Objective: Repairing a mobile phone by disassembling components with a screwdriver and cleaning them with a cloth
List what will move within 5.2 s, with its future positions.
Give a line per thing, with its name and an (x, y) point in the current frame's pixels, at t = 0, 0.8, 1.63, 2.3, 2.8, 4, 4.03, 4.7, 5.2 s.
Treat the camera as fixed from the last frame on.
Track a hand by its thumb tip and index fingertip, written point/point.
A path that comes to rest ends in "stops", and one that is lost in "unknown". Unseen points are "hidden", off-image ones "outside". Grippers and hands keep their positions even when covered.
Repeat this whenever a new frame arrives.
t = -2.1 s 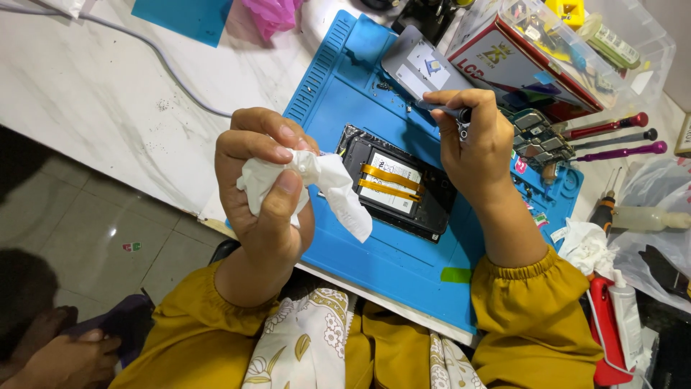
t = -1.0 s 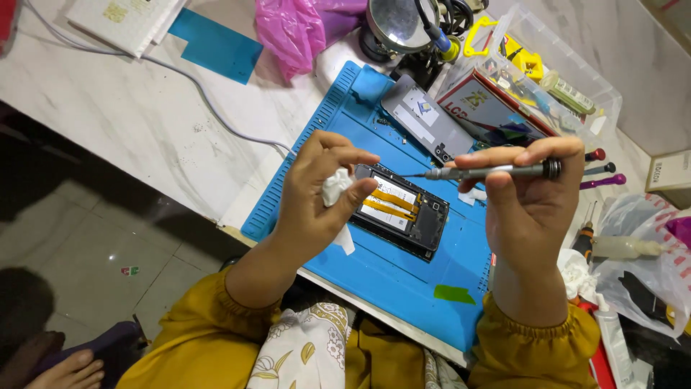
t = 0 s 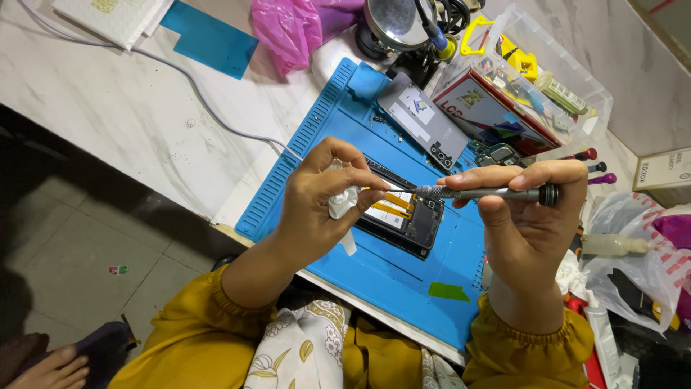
crumpled white tissue: (342, 202) (354, 207) (357, 208) (356, 210) (334, 205) (300, 202) (300, 202) (299, 211) (303, 208)
gray precision screwdriver: (483, 193) (469, 204) (471, 199) (466, 206) (434, 173) (385, 176) (385, 176) (370, 180) (379, 182)
left hand: (382, 190)/(386, 183) (389, 191)/(390, 187) (392, 194)/(390, 191) (395, 198)/(390, 195) (372, 193)/(369, 181) (303, 179)/(306, 173) (303, 179)/(306, 173) (303, 183)/(309, 176) (307, 181)/(312, 177)
right hand: (493, 200)/(522, 188) (457, 212)/(523, 204) (456, 203)/(531, 188) (450, 210)/(515, 198) (419, 180)/(466, 150) (381, 183)/(399, 155) (380, 183)/(398, 154) (375, 188)/(388, 165) (362, 188)/(395, 175)

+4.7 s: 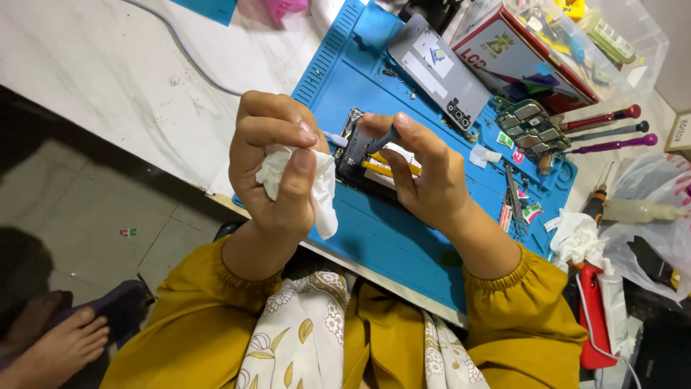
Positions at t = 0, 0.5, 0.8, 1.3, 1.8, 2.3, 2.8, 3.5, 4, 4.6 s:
crumpled white tissue: (300, 182) (304, 178) (304, 178) (305, 179) (303, 179) (301, 180) (305, 180) (202, 226) (274, 170) (247, 160)
gray precision screwdriver: (381, 142) (391, 144) (386, 147) (383, 148) (388, 145) (379, 143) (383, 149) (359, 157) (365, 158) (454, 11)
left hand: (304, 149)/(310, 140) (308, 146)/(314, 141) (309, 147)/(314, 141) (313, 147)/(318, 142) (309, 150)/(314, 143) (308, 149)/(314, 142) (310, 149)/(315, 142) (131, 245)/(78, 240) (269, 130)/(278, 128) (245, 117)/(255, 116)
right hand: (386, 150)/(402, 125) (371, 151)/(411, 136) (371, 150)/(403, 140) (384, 152)/(400, 141) (371, 151)/(406, 140) (379, 154)/(393, 140) (367, 150)/(392, 148) (373, 164)/(363, 156) (374, 160)/(378, 157) (426, 29)/outside

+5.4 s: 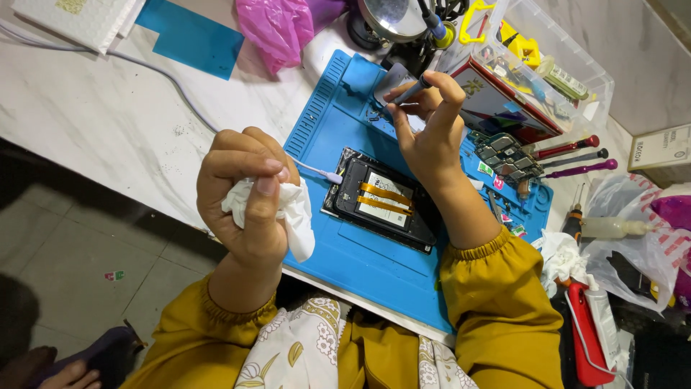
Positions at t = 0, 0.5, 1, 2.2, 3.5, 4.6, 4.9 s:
crumpled white tissue: (275, 209) (276, 209) (279, 209) (288, 188) (327, 182) stops
gray precision screwdriver: (408, 93) (405, 92) (397, 97) (424, 86) (453, 117) (462, 186) (473, 166)
left hand: (272, 176)/(275, 172) (273, 176)/(276, 172) (275, 176)/(278, 172) (319, 162)/(319, 154) (370, 173)/(372, 165) (368, 172)/(368, 165) (378, 177)/(374, 151)
right hand: (390, 105)/(423, 82) (395, 105)/(417, 83) (390, 106)/(408, 91) (400, 98)/(440, 74) (435, 136)/(510, 84) (418, 186)/(534, 203) (429, 170)/(539, 175)

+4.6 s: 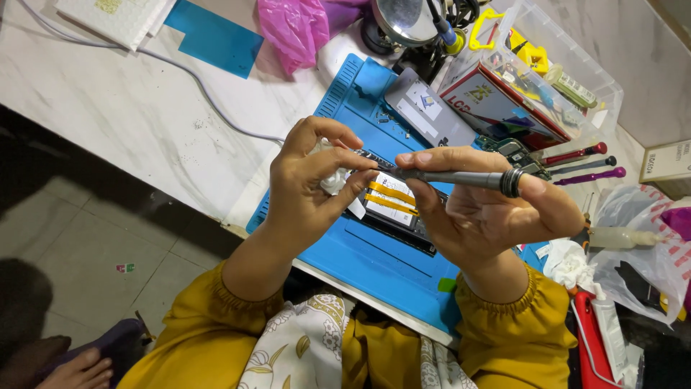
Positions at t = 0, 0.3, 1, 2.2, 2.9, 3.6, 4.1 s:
crumpled white tissue: (335, 179) (335, 174) (298, 185) stops
gray precision screwdriver: (459, 178) (470, 160) (394, 181) (366, 203) stops
left hand: (373, 168)/(373, 161) (382, 173)/(378, 147) (320, 156)/(329, 150) stops
right hand: (419, 180)/(524, 192) (430, 165)/(530, 166) (372, 198)/(416, 172) (349, 213)/(377, 203) (353, 209)/(375, 196) (354, 211)/(371, 196) (368, 205)/(381, 198)

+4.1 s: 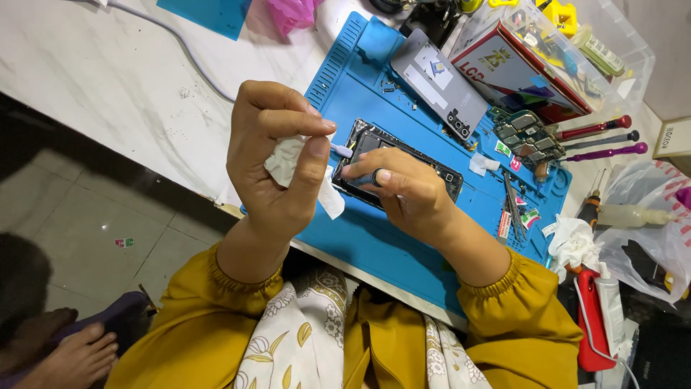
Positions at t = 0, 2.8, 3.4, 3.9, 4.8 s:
crumpled white tissue: (295, 166) (245, 248) (214, 85) (163, 77) (163, 77)
gray precision screwdriver: (366, 179) outside outside outside (500, 77)
left hand: (319, 133)/(328, 128) (273, 296)/(254, 271) (253, 115)/(279, 73) (264, 129)/(269, 68) (374, 59)/(377, 52)
right hand: (371, 184)/(386, 178) outside outside outside (483, 80)/(531, 64)

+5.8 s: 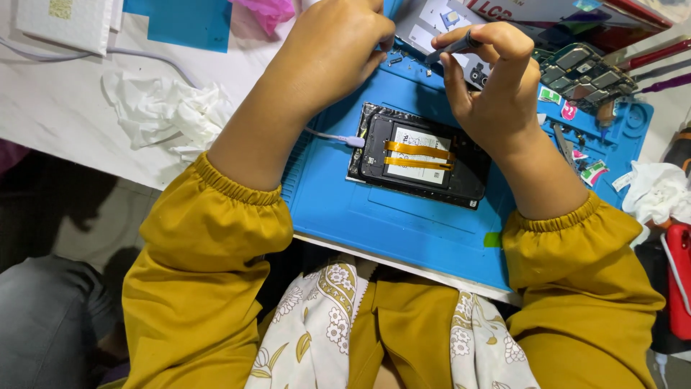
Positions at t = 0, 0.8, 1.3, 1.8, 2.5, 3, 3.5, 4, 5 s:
gray precision screwdriver: (453, 48) (448, 48) (547, 17) (565, 22) (555, 40) (553, 51) (405, 118) (406, 116) (386, 125)
left hand: (382, 53)/(377, 48) (387, 52)/(383, 51) (429, 76)/(432, 54) (437, 59)/(437, 52) (438, 60)/(439, 52) (420, 55)/(426, 32) outside outside/(380, 10) (404, 3)/(390, 9)
right hand: (447, 53)/(475, 39) (443, 55)/(471, 37) (544, 20)/(630, 9) (558, 24)/(660, 14) (535, 50)/(644, 42) (526, 63)/(634, 48) (396, 133)/(425, 110) (395, 131)/(422, 110) (394, 140)/(398, 119)

